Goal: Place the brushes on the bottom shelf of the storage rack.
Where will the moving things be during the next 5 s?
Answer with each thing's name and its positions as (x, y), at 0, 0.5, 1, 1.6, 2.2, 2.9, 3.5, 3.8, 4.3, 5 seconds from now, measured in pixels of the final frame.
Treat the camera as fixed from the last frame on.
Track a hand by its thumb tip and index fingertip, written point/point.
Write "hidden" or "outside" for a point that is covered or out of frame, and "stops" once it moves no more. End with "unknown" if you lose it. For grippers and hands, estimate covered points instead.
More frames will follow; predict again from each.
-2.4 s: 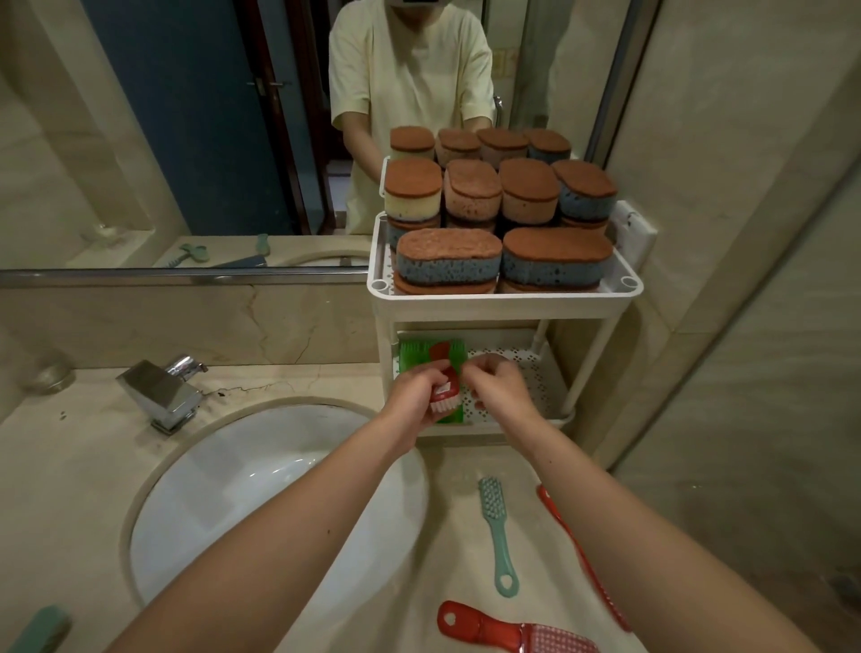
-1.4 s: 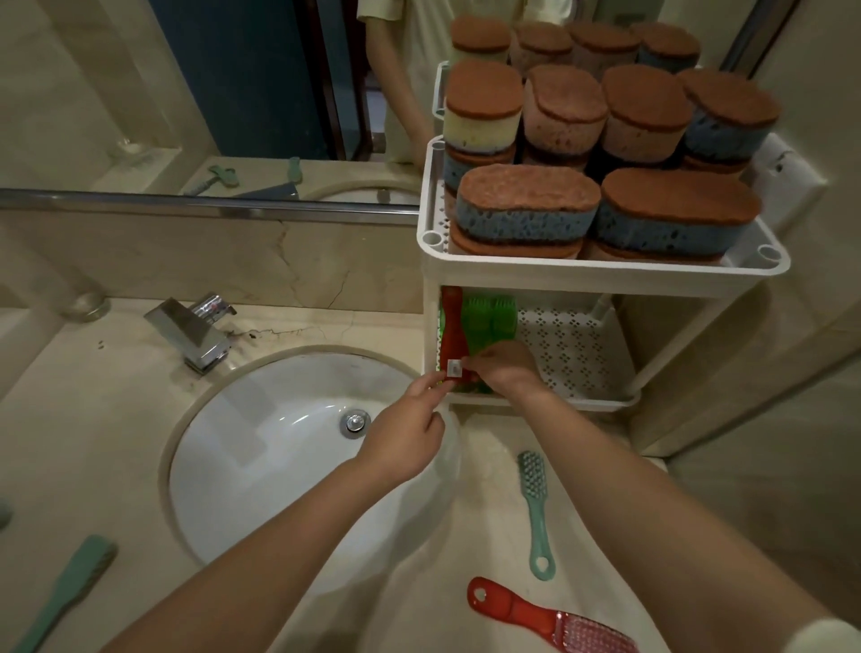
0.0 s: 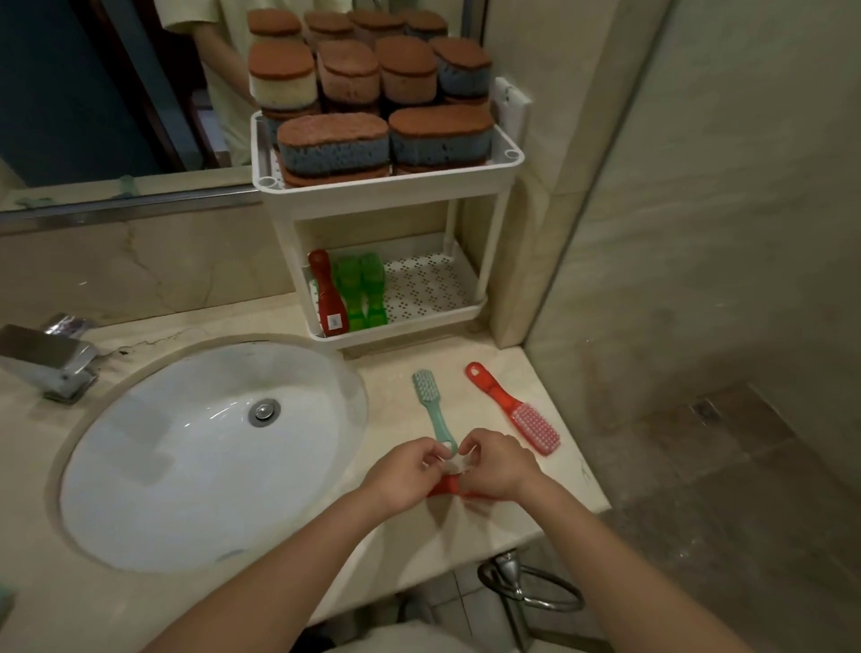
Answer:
red scrub brush: (451, 483) (451, 452) (466, 392) (446, 390) (391, 350) (336, 326) (328, 331) (332, 330) (353, 304) (388, 281)
red scrub brush: (513, 407) (513, 407) (513, 407) (502, 390) (425, 348) (369, 307) (349, 278) (348, 283) (347, 277) (346, 270)
left hand: (443, 462)/(453, 456) (428, 461)/(448, 477) (473, 374)/(474, 391) (470, 390)/(461, 388) (419, 345)/(411, 336) (360, 317)/(356, 312) (351, 323)/(346, 317) (353, 323)/(348, 316) (345, 302)/(357, 295) (369, 305)/(374, 291)
right hand: (446, 480)/(458, 453) (460, 478)/(470, 458) (487, 399)/(484, 397) (503, 427)/(504, 411) (432, 363)/(441, 359) (393, 336)/(398, 343) (363, 295)/(372, 311) (362, 297)/(372, 312) (371, 287)/(377, 305) (393, 285)/(399, 295)

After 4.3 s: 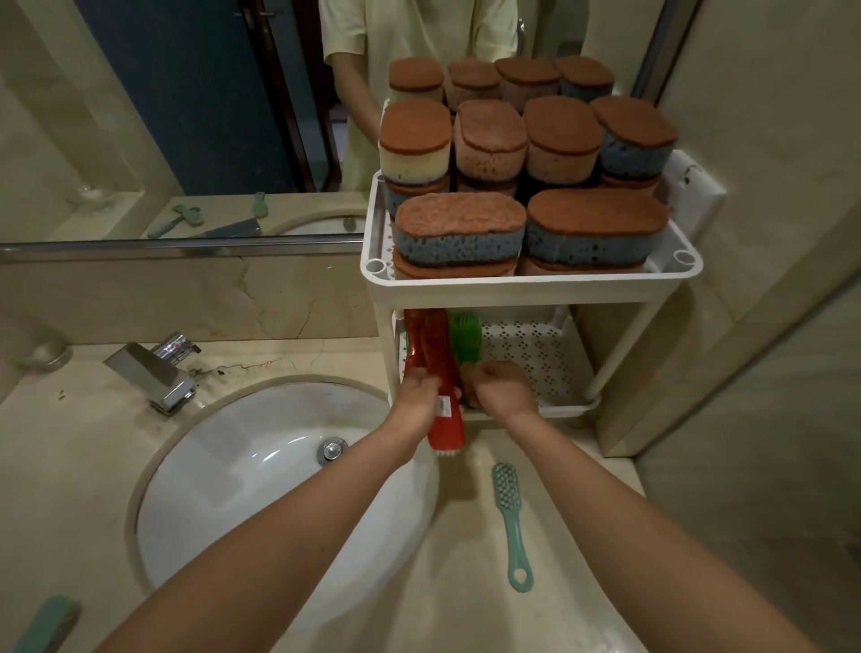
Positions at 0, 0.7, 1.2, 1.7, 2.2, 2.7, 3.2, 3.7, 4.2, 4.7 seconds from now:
red scrub brush: (441, 384) (484, 360) (476, 364) (472, 359) stops
mint green scrub brush: (513, 525) (513, 525) (513, 525) (513, 525) (513, 525) (513, 525) (511, 513) (462, 518) (279, 538) (23, 641)
left hand: (434, 381)/(448, 375) (459, 385)/(466, 366) (465, 404)/(458, 382) (470, 408)/(465, 376) (473, 420)/(469, 387) (471, 465)/(486, 437) (467, 537)/(475, 504) (444, 522)/(425, 497) (250, 520)/(256, 518) (5, 638)/outside
right hand: (465, 366)/(469, 391) (490, 366)/(495, 380) (489, 369)/(492, 387) (482, 376)/(482, 383) (500, 391)/(483, 379) (510, 470)/(510, 456) (518, 546)/(527, 515) (465, 558)/(462, 556) (285, 561)/(278, 571) (68, 632)/(81, 605)

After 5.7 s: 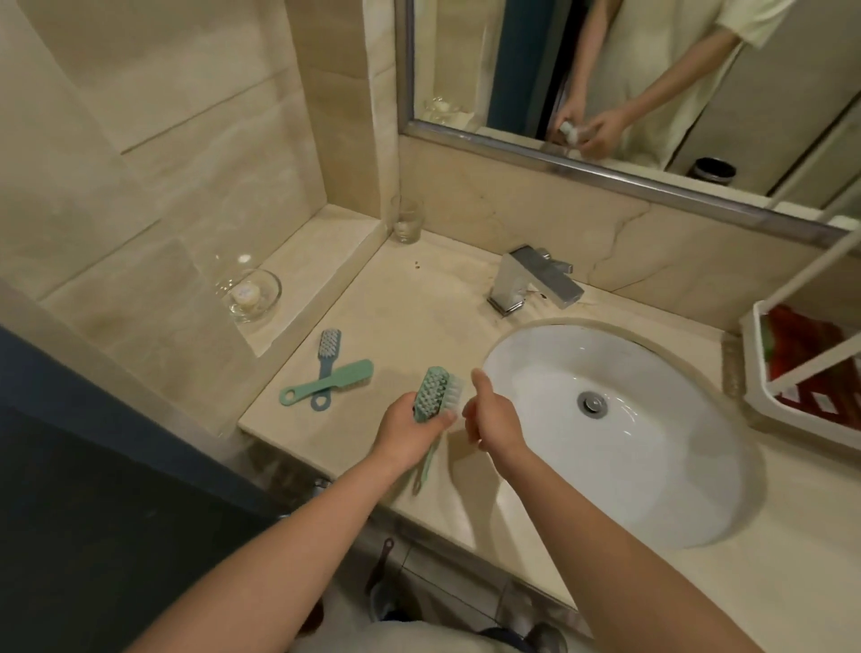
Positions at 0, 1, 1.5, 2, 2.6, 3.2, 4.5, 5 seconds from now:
mint green scrub brush: (425, 411) (775, 457) outside (851, 381) (832, 384) (827, 383) outside outside
mint green scrub brush: (441, 424) (815, 481) outside outside outside outside outside outside
left hand: (451, 409)/(442, 407) (807, 452)/(804, 444) outside outside/(860, 353) (843, 373)/(836, 360) (841, 371)/(826, 353) outside outside
right hand: (475, 374)/(464, 418) (840, 478)/(844, 472) outside outside outside/(858, 404) (858, 399)/outside outside outside

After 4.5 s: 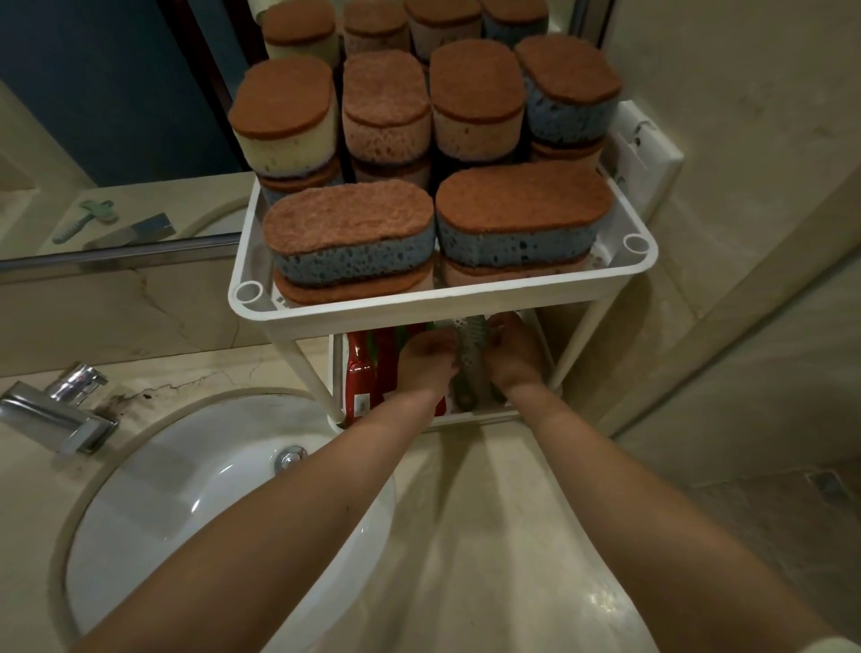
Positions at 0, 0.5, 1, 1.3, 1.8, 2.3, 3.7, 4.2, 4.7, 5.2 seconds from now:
mint green scrub brush: hidden hidden outside outside outside outside outside outside (194, 531) (354, 484)
gray-blue scrub brush: hidden hidden outside outside outside outside outside (25, 574) (251, 520) (413, 478)
left hand: (451, 350)/(459, 339) (426, 357)/(436, 346) (293, 478)/(305, 450) (129, 567)/(128, 531) outside outside outside outside (168, 499)/(189, 517) (359, 486)/(357, 468)
right hand: (482, 335)/(482, 330) (491, 349)/(479, 346) (362, 449)/(344, 442) (210, 516)/(186, 509) outside outside outside outside (239, 524)/(221, 535) (413, 477)/(397, 480)

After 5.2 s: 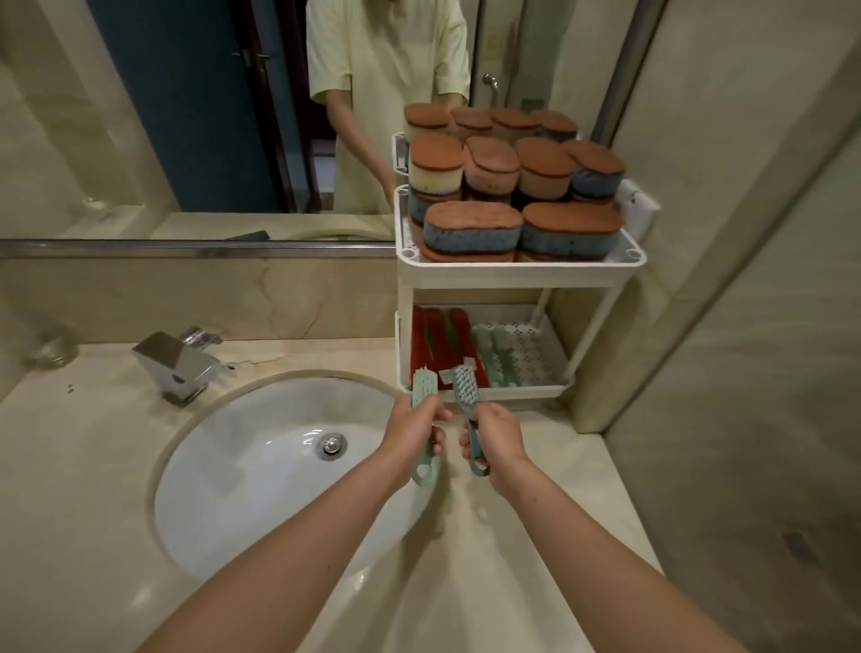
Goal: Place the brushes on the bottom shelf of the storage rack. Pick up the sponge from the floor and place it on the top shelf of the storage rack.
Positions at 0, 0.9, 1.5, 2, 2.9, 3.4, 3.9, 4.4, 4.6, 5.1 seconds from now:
mint green scrub brush: (424, 424) (483, 364) (495, 355) (539, 350) (544, 352) (544, 352) (544, 352) hidden hidden hidden
gray-blue scrub brush: (472, 419) (526, 343) (522, 346) (522, 346) (522, 346) (522, 346) (522, 346) hidden hidden hidden
left hand: (440, 411)/(436, 402) (485, 348)/(488, 341) (494, 344)/(496, 329) (534, 341)/(544, 339) (528, 347)/(525, 349) (453, 396)/(455, 382) (280, 501)/(280, 486) outside outside outside
right hand: (476, 413)/(464, 414) (522, 346)/(527, 336) (528, 343)/(522, 342) (551, 372)/(541, 376) (561, 382)/(560, 376) (486, 405)/(479, 397) (333, 491)/(320, 480) outside outside outside

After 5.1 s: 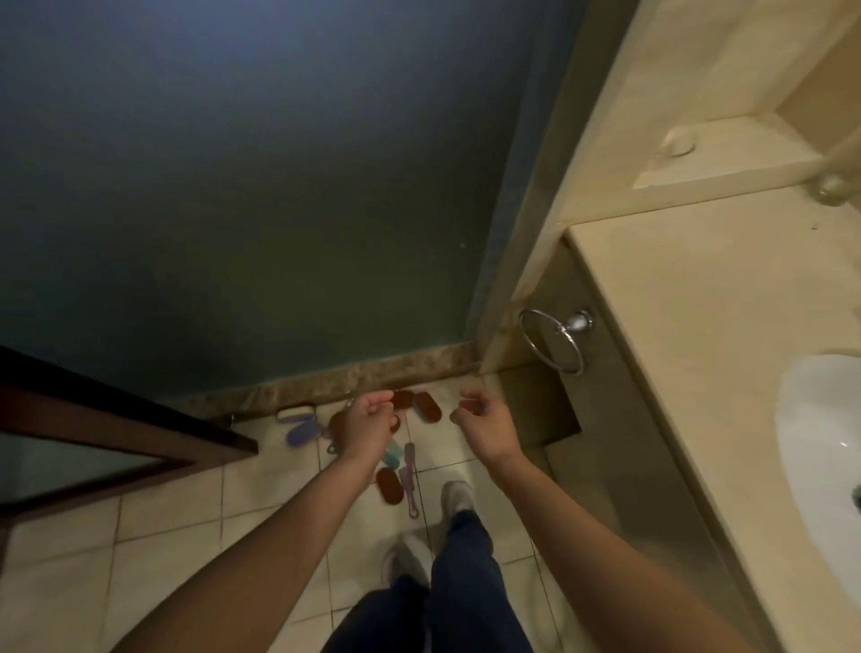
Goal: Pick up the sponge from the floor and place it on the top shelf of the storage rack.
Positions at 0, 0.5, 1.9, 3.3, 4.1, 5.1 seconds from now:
blue sponge with brown pad: (426, 407) (426, 407) (394, 416) (390, 387) (572, 359) outside
pink sponge with brown pad: (401, 400) (401, 400) (398, 398) (414, 382) (615, 363) outside
left hand: (386, 402)/(391, 393) (397, 404)/(397, 397) (387, 408)/(381, 415) (380, 366)/(379, 385) (591, 355)/(571, 343) outside
right hand: (449, 406)/(460, 390) (435, 401)/(439, 389) (407, 406)/(401, 402) (411, 370)/(409, 366) (636, 347)/(611, 350) outside

